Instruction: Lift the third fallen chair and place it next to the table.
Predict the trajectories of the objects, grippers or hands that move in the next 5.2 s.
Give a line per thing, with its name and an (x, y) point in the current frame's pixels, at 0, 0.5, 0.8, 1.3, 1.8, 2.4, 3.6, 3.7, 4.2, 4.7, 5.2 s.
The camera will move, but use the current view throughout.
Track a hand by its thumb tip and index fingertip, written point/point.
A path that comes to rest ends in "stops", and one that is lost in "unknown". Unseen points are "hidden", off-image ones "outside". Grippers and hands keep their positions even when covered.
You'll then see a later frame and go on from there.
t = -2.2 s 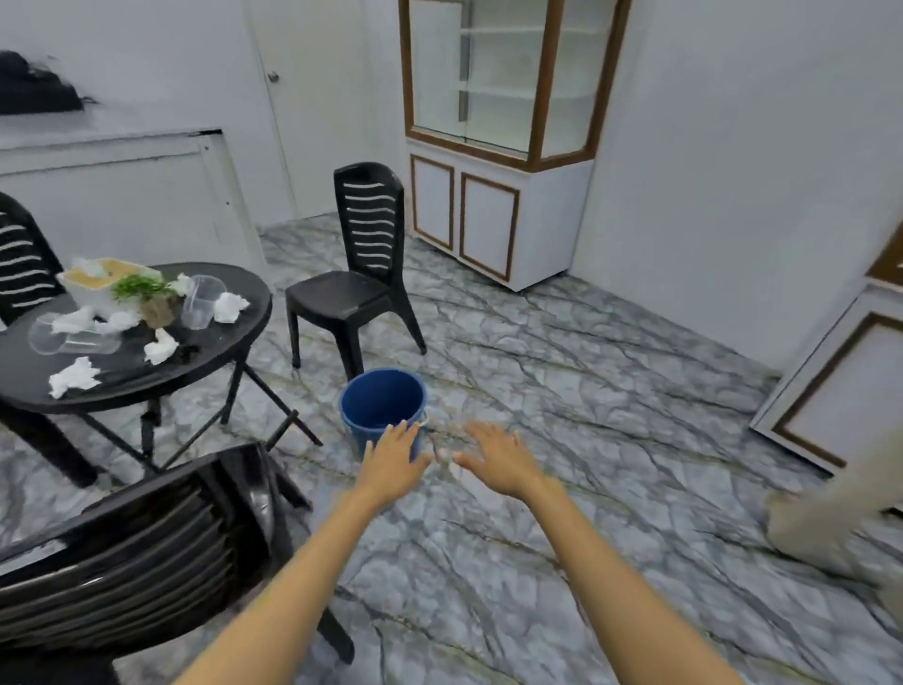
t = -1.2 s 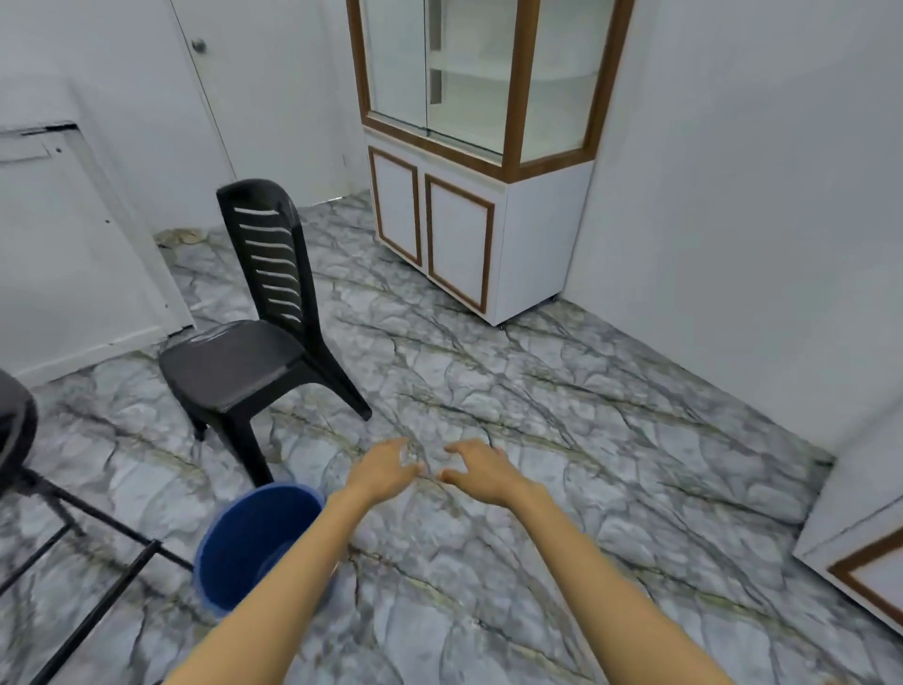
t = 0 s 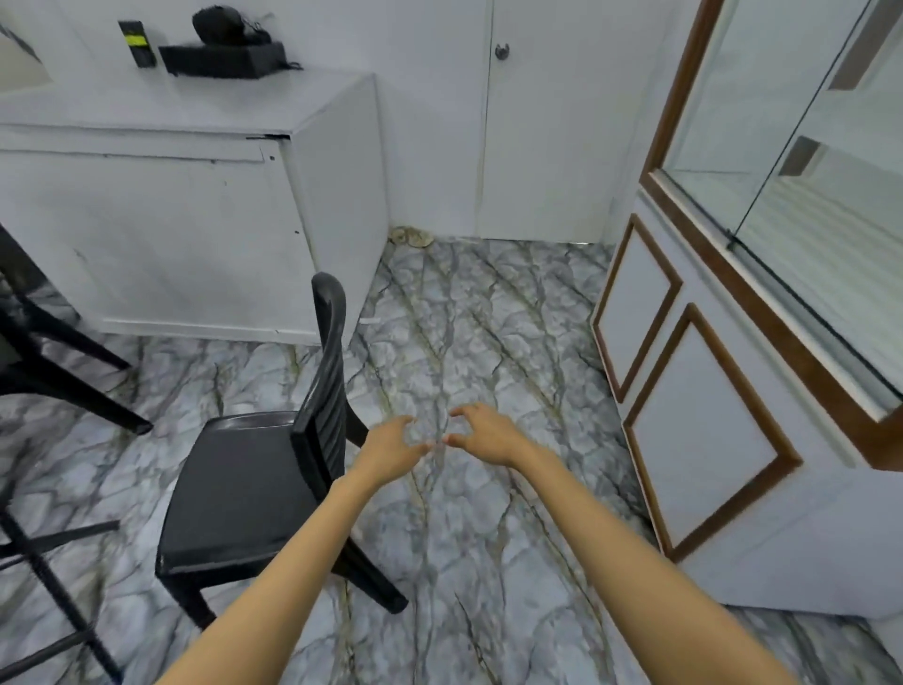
black plastic chair: (282, 466) (282, 466) (282, 466) (282, 466) (296, 468) (288, 467) (228, 465) (215, 461) (122, 470) (163, 467) (186, 467)
left hand: (435, 437)/(409, 413) (417, 359)/(376, 359) (388, 355)/(342, 361) (344, 348)/(324, 366) (321, 369)/(294, 387) (294, 388)/(285, 391) (87, 378)/(89, 373) (64, 355)/(62, 366) outside (41, 317)/(17, 368) (114, 337)/(94, 382)
right hand: (438, 434)/(450, 412) (428, 336)/(414, 328) (397, 297)/(375, 292) (354, 260)/(331, 262) (328, 270)/(307, 271) (324, 272)/(291, 277) (171, 224)/(162, 241) (146, 220)/(136, 237) (46, 204)/(37, 221) (93, 239)/(79, 254) (148, 248)/(137, 262)

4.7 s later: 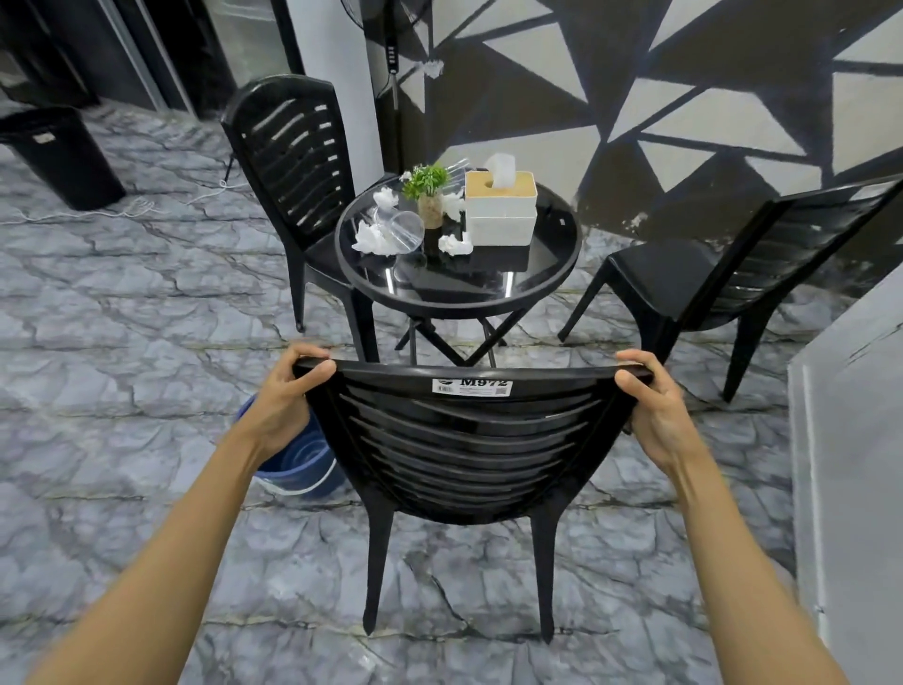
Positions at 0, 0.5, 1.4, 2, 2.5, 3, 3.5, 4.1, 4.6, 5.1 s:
black plastic chair: (466, 466) (463, 494) (458, 522) (445, 461) stops
left hand: (333, 363)/(327, 356) (316, 444)/(317, 424) (304, 537)/(312, 510) (606, 563)/(599, 504) outside outside outside outside/(843, 168) (822, 191)/(813, 186) (818, 194)/(802, 189)
right hand: (622, 374)/(618, 358) (629, 458)/(627, 437) (634, 579)/(632, 499) (731, 593)/(729, 548) outside outside outside outside outside/(896, 165) outside/(901, 168)

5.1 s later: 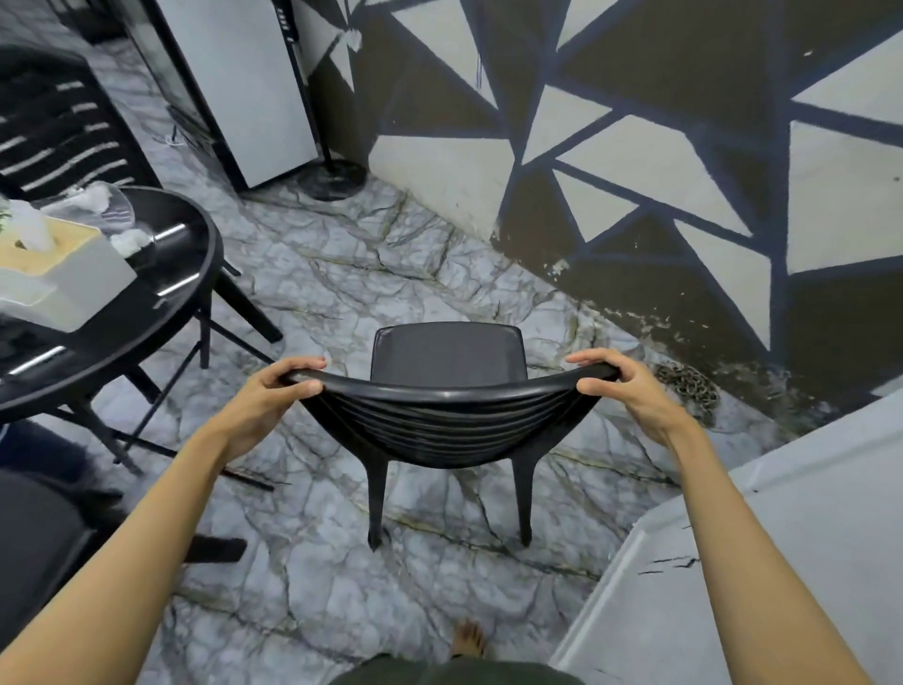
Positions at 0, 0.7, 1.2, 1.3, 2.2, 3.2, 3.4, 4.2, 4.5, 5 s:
black plastic chair: (449, 412) (449, 412) (448, 403) (449, 398) (395, 353) (338, 373) (339, 381) (352, 394) stops
left hand: (330, 390)/(330, 370) (316, 377)/(320, 352) (317, 329)/(317, 322) (317, 321)/(318, 316) (196, 201)/(197, 207) (224, 280)/(197, 313) (224, 324)/(216, 317) (304, 346)/(286, 351) (308, 350)/(294, 350) (330, 329)/(317, 329)
right hand: (570, 388)/(563, 363) (570, 373)/(584, 356) (570, 334)/(583, 319) (573, 320)/(579, 307) (441, 110)/(451, 131) (375, 155)/(359, 167) (387, 161)/(368, 177) (437, 198)/(414, 214) (437, 197)/(417, 215) (429, 168)/(402, 189)

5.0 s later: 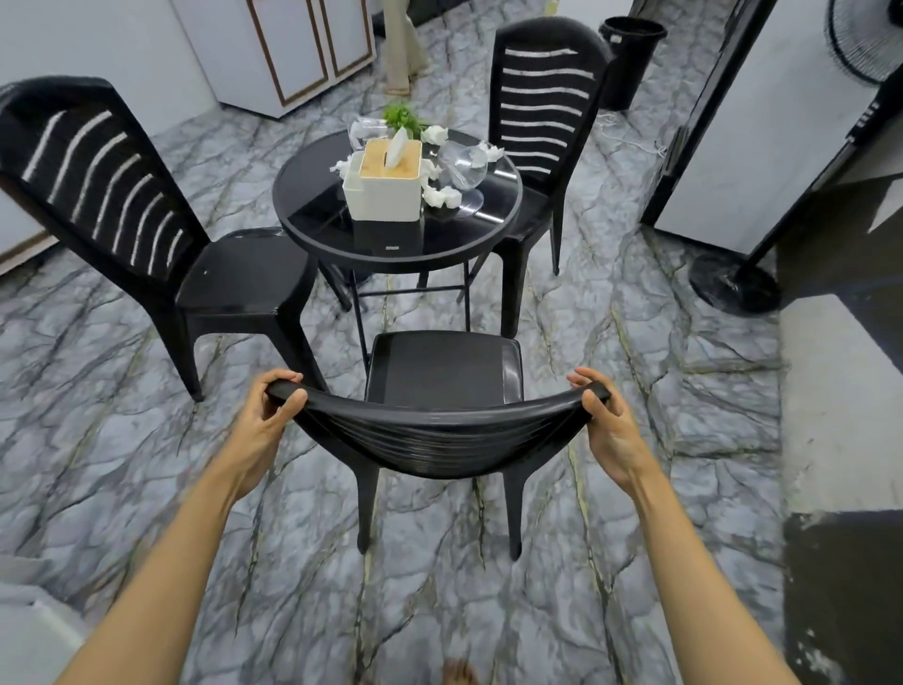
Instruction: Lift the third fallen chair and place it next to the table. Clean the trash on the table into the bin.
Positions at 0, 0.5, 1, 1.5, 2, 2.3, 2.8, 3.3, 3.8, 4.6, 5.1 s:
black plastic chair: (442, 427) (451, 422) (452, 424) (457, 422) (466, 392) stops
left hand: (304, 390)/(305, 379) (339, 390)/(341, 375) (337, 395)/(340, 376) (348, 395)/(334, 362) (199, 378)/(183, 355) (64, 383)/(45, 362) outside outside outside (61, 33)/(78, 29) (170, 25)/(195, 24)
right hand: (586, 393)/(574, 372) (617, 373)/(602, 363) (616, 388)/(601, 371) (617, 388)/(591, 355) (353, 297)/(355, 279) (128, 338)/(148, 312) outside outside outside (89, 46)/(119, 51) (181, 42)/(207, 55)

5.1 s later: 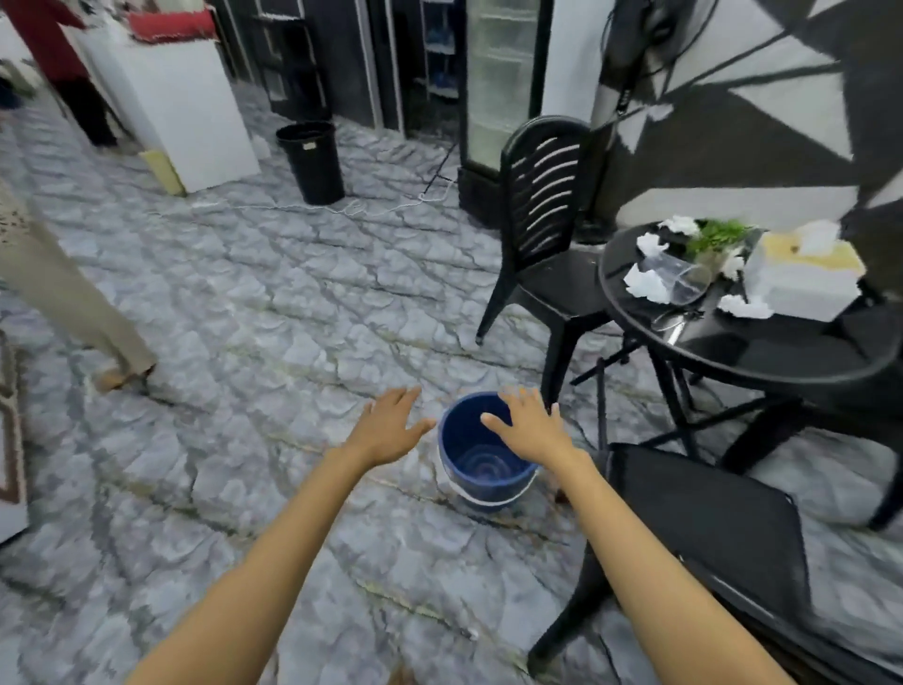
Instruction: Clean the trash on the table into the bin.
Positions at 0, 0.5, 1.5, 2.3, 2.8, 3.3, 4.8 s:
clear plastic cup: (677, 277) (677, 277) (680, 293) (555, 372) (516, 460) (493, 464) (493, 464)
crumpled white tissue: (646, 285) (646, 285) (646, 302) (512, 344) (486, 416) (469, 438) (469, 438)
crumpled white tissue: (744, 306) (744, 306) (744, 306) (744, 306) (744, 306) (744, 306) (725, 300)
left hand: (434, 414)/(417, 380) (567, 320)/(566, 295) (643, 292)/(645, 288) (510, 331)/(503, 328) (485, 405)/(480, 391) (520, 356)/(517, 341) (665, 254)/(662, 245)
right hand: (483, 414)/(501, 390) (617, 321)/(644, 323) (676, 276)/(710, 267) (539, 337)/(566, 343) (500, 406)/(531, 412) (537, 359)/(559, 365) (712, 292)/(731, 288)

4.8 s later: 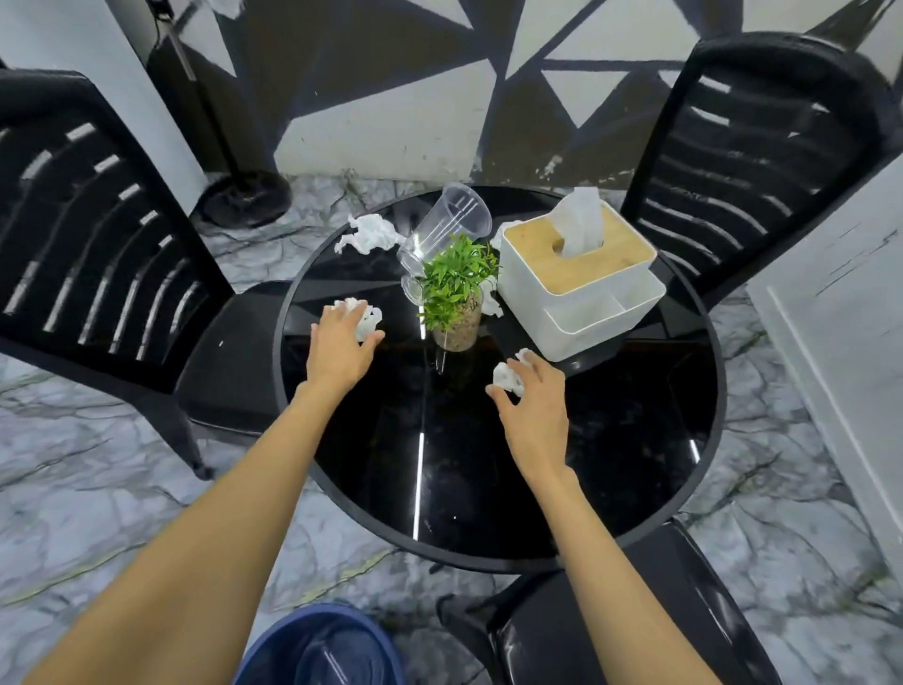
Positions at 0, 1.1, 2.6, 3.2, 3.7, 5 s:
crumpled white tissue: (361, 318) outside hidden hidden hidden hidden
crumpled white tissue: (511, 376) outside hidden hidden hidden hidden
crumpled white tissue: (370, 234) (370, 234) (370, 234) (370, 234) (370, 234) (262, 305)
clear plastic cup: (444, 226) (444, 226) (444, 226) (444, 226) (444, 226) (290, 372)
left hand: (380, 331)/(362, 305) outside outside (48, 381)/(112, 312) (284, 225)/(309, 205) (263, 311)/(290, 303)
right hand: (492, 383)/(509, 355) outside (43, 569)/(159, 470) (166, 375)/(266, 350) (320, 222)/(379, 218) (219, 387)/(308, 412)

